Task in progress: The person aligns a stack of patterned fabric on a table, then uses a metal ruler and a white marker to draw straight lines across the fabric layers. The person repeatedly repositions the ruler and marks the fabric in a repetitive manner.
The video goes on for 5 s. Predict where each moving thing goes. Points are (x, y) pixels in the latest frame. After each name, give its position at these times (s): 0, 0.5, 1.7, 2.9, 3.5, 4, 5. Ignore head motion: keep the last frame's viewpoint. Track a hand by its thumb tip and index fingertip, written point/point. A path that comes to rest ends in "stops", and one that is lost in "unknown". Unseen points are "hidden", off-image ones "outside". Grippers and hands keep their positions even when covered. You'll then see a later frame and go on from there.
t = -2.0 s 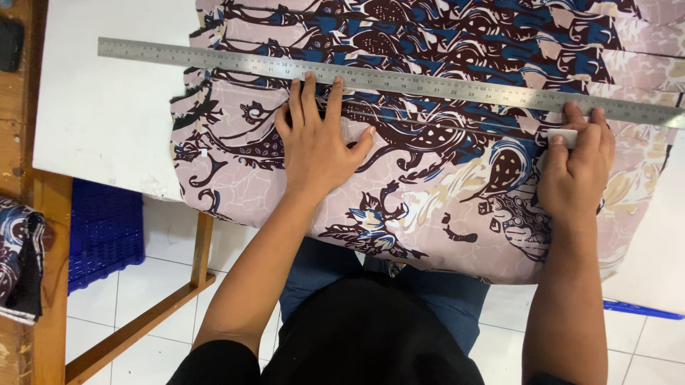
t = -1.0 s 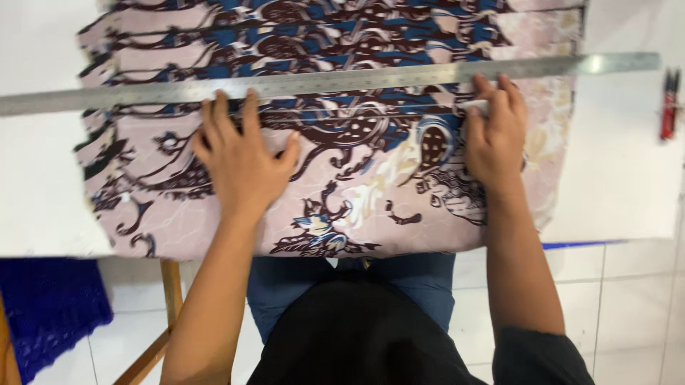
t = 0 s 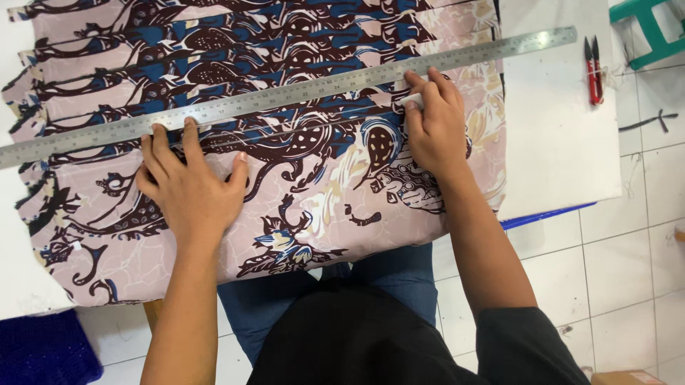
long metal ruler: (255, 101) (257, 96) (246, 100) (250, 103) (240, 103) (223, 102) (213, 100)
white tailor's chalk: (412, 102) (408, 96) (406, 99) (391, 77) (319, 67) (236, 82) (66, 62)
left hand: (242, 158)/(187, 122) (278, 157)/(228, 113) (293, 160)/(231, 113) (300, 158)/(258, 108) (297, 158)/(253, 106) (289, 159)/(241, 107) (278, 162)/(238, 110)
right hand: (411, 104)/(410, 77) (408, 100)/(407, 80) (403, 102)/(403, 84) (389, 81)/(393, 69) (324, 68)/(318, 61) (237, 87)/(235, 79) (66, 80)/(69, 68)

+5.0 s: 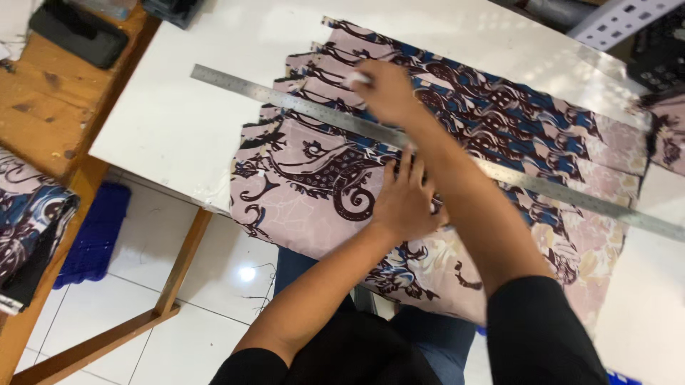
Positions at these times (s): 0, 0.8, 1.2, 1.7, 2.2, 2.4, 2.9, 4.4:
long metal ruler: (426, 149) (448, 162) (452, 166) (454, 166) (438, 162) (438, 167) (452, 169) (448, 161)
white tailor's chalk: (356, 79) (465, 155) (528, 181) (617, 219) (646, 227) (644, 232) (658, 238) (549, 214)
left hand: (444, 212)/(437, 163) (458, 219)/(450, 168) (456, 219)/(449, 169) (455, 219)/(450, 171) (456, 214)/(448, 175) (456, 212)/(446, 178) (455, 212)/(449, 175) (328, 108)/(323, 93)
right hand: (349, 88)/(351, 82) (468, 161)/(467, 151) (527, 183)/(530, 177) (616, 217)/(615, 214) (642, 233)/(650, 226) (639, 236)/(647, 230) (650, 236)/(659, 232) (547, 211)/(553, 210)

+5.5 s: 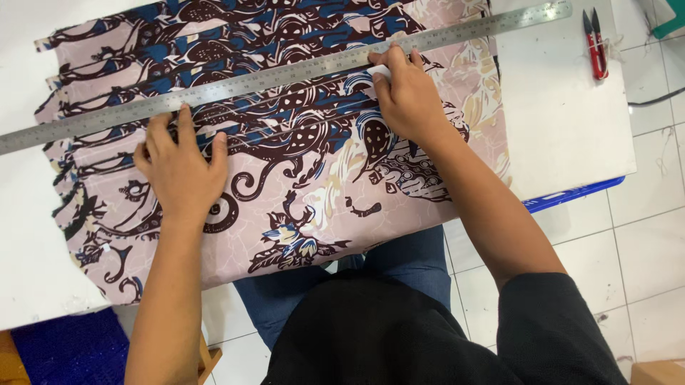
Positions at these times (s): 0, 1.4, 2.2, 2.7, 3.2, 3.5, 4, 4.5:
long metal ruler: (262, 80) (281, 101) (269, 102) (263, 109) (243, 121) stops
white tailor's chalk: (379, 72) (383, 101) (384, 100) (393, 104) (392, 103) (389, 100) stops
left hand: (222, 137)/(184, 110) (222, 160)/(199, 140) (220, 154)/(195, 135) (218, 153)/(196, 131) (221, 155)/(201, 138) (220, 156)/(201, 142) stops
right hand: (378, 74)/(384, 62) (381, 104)/(382, 95) (382, 100)/(384, 93) (391, 105)/(394, 98) (389, 103)/(392, 90) (386, 101)/(387, 88) stops

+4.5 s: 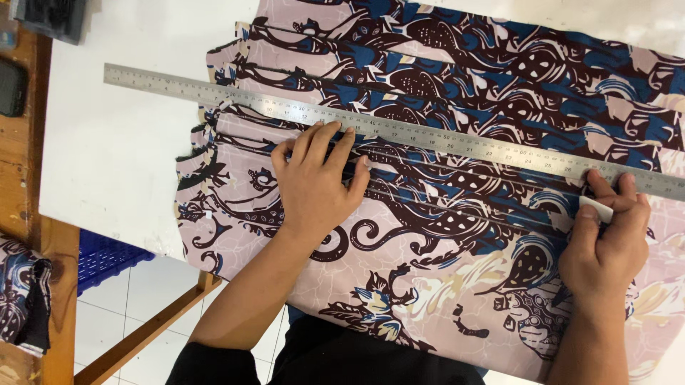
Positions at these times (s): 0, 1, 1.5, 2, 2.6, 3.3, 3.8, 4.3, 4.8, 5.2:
long metal ruler: (411, 135) (447, 136) (446, 139) (437, 132) (423, 130) (420, 130) (383, 121) (372, 116) (378, 121) (401, 130)
white tailor's chalk: (596, 209) (593, 206) (601, 210) (592, 204) (511, 131) (503, 127) (364, 103) (238, 66) (353, 74) (368, 106)
left hand: (362, 160)/(349, 134) (359, 158)/(347, 138) (361, 161)/(351, 140) (379, 158)/(369, 124) (385, 161)/(379, 124) (388, 161)/(380, 124) (368, 160)/(358, 124) (357, 161)/(351, 128) (370, 162)/(360, 124) (374, 164)/(372, 125)
right hand: (591, 206)/(606, 197) (587, 206)/(597, 195) (596, 208)/(605, 206) (588, 203)/(600, 185) (514, 131)/(516, 127) (502, 131)/(505, 122) (363, 106)/(364, 99) (240, 73)/(239, 63) (351, 83)/(347, 59) (375, 109)/(363, 95)

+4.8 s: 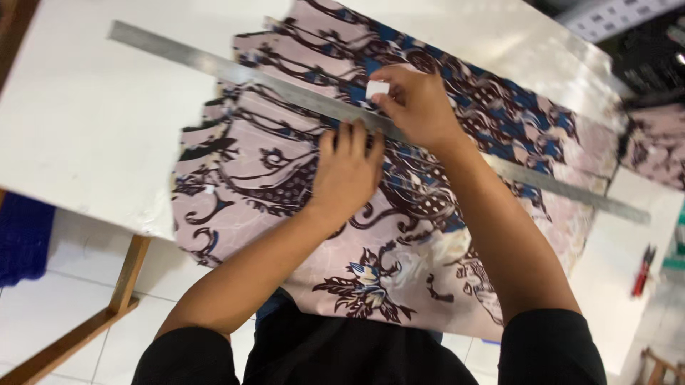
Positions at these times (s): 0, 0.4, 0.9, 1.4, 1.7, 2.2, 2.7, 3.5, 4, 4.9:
long metal ruler: (391, 129) (410, 137) (427, 143) (430, 142) (428, 144) (438, 145) (439, 146) (443, 146) (434, 146) (395, 148)
white tailor's chalk: (377, 90) (386, 116) (507, 165) (616, 213) (647, 223) (559, 218) (555, 219) (550, 216) (547, 216) (543, 224)
left hand: (379, 163)/(376, 130) (385, 164)/(387, 131) (389, 164)/(394, 134) (386, 164)/(393, 136) (383, 163)/(389, 136) (380, 163)/(384, 138) (384, 165)/(386, 139) (388, 169)/(383, 129) (386, 170)/(380, 130) (383, 179)/(375, 144)
right hand: (375, 97)/(374, 79) (391, 119)/(384, 106) (508, 167)/(505, 159) (617, 217)/(618, 208) (636, 218)/(645, 211) (554, 218)/(563, 214) (553, 220)/(565, 208) (546, 216)/(554, 210) (546, 217)/(552, 209) (543, 223)/(548, 216)

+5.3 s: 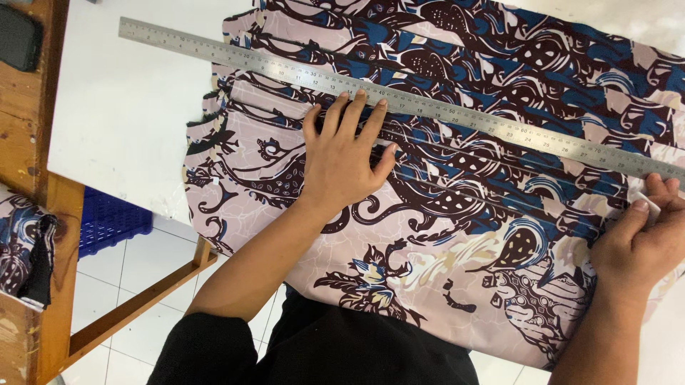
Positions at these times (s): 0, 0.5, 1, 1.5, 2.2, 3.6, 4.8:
long metal ruler: (420, 106) (418, 108) (419, 106) (415, 104) (452, 107) (460, 95) (419, 82)
white tailor's chalk: (645, 206) (647, 207) (643, 202) (646, 204) (658, 203) (671, 191) (442, 67)
left hand: (392, 147)/(381, 103) (390, 148)/(380, 108) (389, 147)/(380, 105) (389, 145)/(381, 100) (397, 138)/(389, 94) (401, 129)/(394, 81) (395, 129)/(380, 78)
right hand: (645, 207)/(658, 190) (645, 209)/(653, 196) (642, 206)/(653, 184) (645, 207)/(658, 192) (658, 207)/(670, 197) (664, 187)/(678, 184) (441, 73)/(442, 61)

